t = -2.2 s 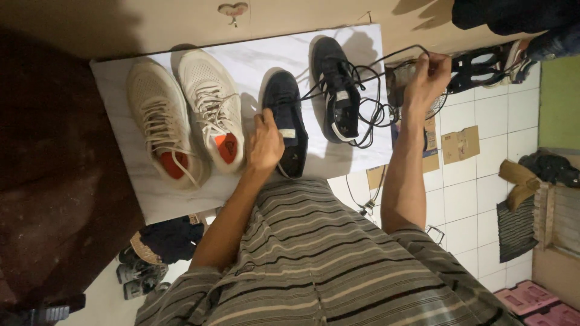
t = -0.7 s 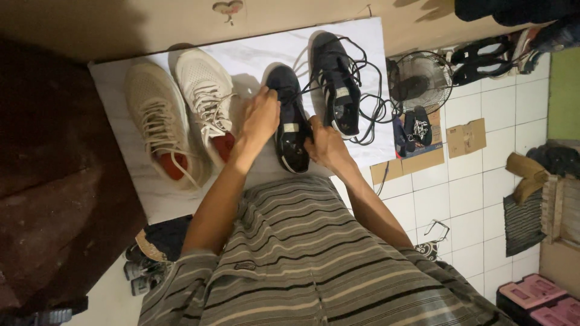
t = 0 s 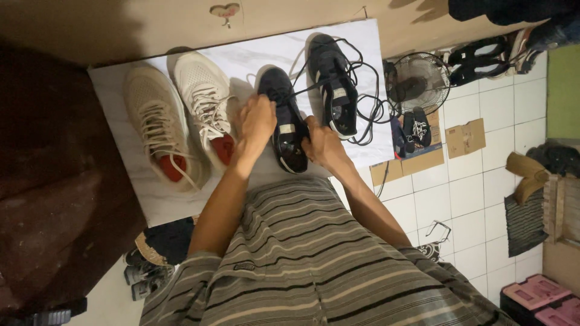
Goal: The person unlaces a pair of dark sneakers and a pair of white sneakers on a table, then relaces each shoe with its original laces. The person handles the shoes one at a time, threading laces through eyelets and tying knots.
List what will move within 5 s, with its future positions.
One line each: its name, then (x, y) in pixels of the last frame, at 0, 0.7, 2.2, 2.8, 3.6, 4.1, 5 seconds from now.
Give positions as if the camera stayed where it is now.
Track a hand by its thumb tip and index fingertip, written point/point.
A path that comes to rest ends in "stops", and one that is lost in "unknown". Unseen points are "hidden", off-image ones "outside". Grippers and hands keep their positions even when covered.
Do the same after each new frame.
black shoelace: (295, 92) (288, 94) (248, 77) (247, 78) (253, 82) (256, 88) (280, 87)
left hand: (271, 103)/(265, 107) (270, 103)/(267, 109) (235, 75)/(213, 61) (281, 119)/(270, 107) (279, 123)/(271, 107) stops
right hand: (307, 139)/(309, 123) (306, 139)/(309, 122) (308, 118)/(310, 115) (290, 100)/(295, 94) (298, 98)/(300, 94) (300, 91)/(303, 84) (306, 100)/(300, 95)

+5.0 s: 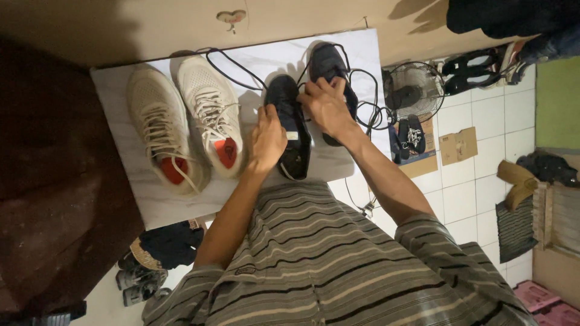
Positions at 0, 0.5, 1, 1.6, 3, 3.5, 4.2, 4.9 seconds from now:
black shoelace: (283, 92) (300, 95) (302, 97) (299, 90) (305, 91) stops
left hand: (280, 128)/(271, 113) (281, 131)/(270, 112) (278, 132)/(268, 114) (278, 128)/(267, 111) (267, 98)/(268, 93) (272, 104)/(269, 104) (278, 99)/(278, 98) (277, 101)/(271, 99)
right hand: (308, 105)/(303, 100) (327, 77)/(326, 65) (326, 90)/(323, 87) (307, 105)/(300, 100) (309, 140)/(315, 131) stops

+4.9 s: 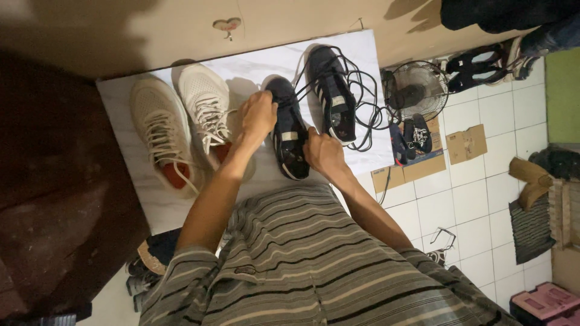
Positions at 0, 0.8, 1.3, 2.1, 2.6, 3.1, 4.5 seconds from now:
black shoelace: (301, 91) (293, 93) (286, 94) (241, 98) (220, 88) (245, 92) (321, 51)
left hand: (275, 104)/(269, 103) (249, 99)/(252, 96) (252, 114)/(257, 91) (187, 71)/(177, 49) (253, 104)/(256, 96) (234, 106)/(238, 102) (281, 112)/(279, 89)
right hand: (309, 143)/(315, 135) (310, 141)/(315, 136) (310, 141)/(315, 136) (311, 143)/(317, 138) (311, 143)/(317, 137) (306, 137)/(315, 137) outside

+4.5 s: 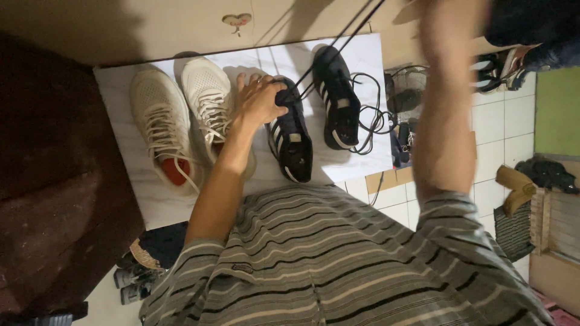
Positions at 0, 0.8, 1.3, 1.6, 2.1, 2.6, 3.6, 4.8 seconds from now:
dark sneaker with white stripes: (290, 129) (292, 127) (290, 128) (290, 128) (292, 130) (291, 130) (300, 116) (309, 104)
black shoelace: (331, 53) (298, 45) (286, 48) (293, 44) (293, 42) (326, 36) (402, 112) (406, 83)
left hand: (285, 111)/(283, 88) (281, 96)/(276, 90) (253, 57)/(250, 58) (278, 92)/(256, 52) (284, 118)/(278, 94) (283, 115)/(272, 90) (368, 131)/(376, 121) (298, 127)/(290, 92)

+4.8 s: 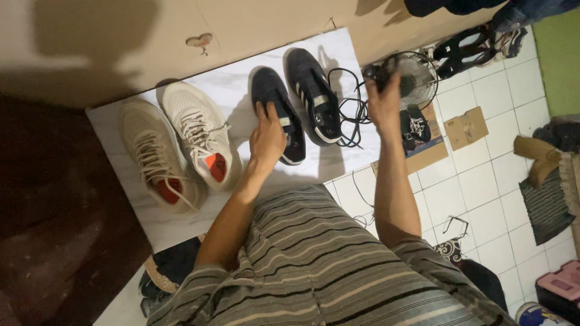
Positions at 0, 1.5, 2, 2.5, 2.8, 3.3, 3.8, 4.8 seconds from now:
dark sneaker with white stripes: (278, 114) (214, 130) stops
black shoelace: (376, 77) (340, 104) stops
white sneaker with orange insole: (199, 134) (237, 122) (239, 122) (233, 126) (229, 125) stops
white shoelace: (199, 132) (226, 128) (236, 123) (238, 127) (235, 124) (231, 120) (233, 121) (238, 122)
left hand: (282, 135)/(268, 103) (195, 148)/(187, 142) (223, 148)/(217, 144) (218, 155)/(213, 149) (221, 154)/(214, 150) (242, 151)/(234, 143) (245, 144)/(247, 140) (247, 144)/(253, 142)
right hand: (370, 81)/(390, 64) (243, 143)/(249, 134) (247, 137)/(247, 135) (263, 120)/(270, 120) (261, 109)/(268, 113) (261, 127)/(249, 112) (258, 141)/(250, 136) (259, 140)/(250, 134)

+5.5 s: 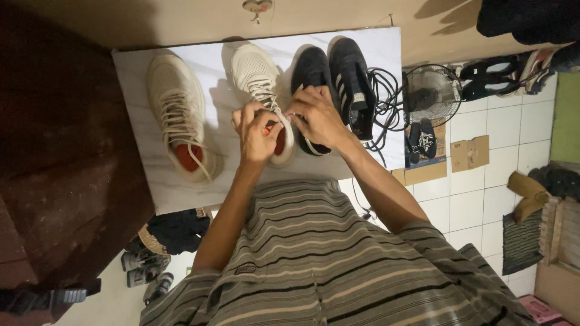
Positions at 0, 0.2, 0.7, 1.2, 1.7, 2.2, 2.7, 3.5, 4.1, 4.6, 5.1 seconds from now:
white shoelace: (266, 100) (267, 101) (266, 100) (263, 100) (262, 99) (256, 100) (261, 97) (257, 98) stops
left hand: (280, 124)/(275, 119) (266, 121)/(259, 112) (263, 123)/(256, 117) (257, 119)/(254, 114) (253, 114)/(246, 121) (226, 94)/(223, 97) (250, 116)/(248, 117) (252, 121)/(250, 115) (244, 119)/(247, 117) (250, 122)/(248, 116) (259, 124)/(215, 105)
right hand: (291, 119)/(288, 115) (297, 116)/(294, 110) (302, 105)/(308, 75) (287, 131)/(290, 106) (285, 129)/(290, 108) (283, 132)/(289, 107) (281, 131)/(283, 110) (270, 126)/(268, 119) (264, 128)/(265, 119) (267, 125)/(264, 119) (279, 108)/(281, 104)

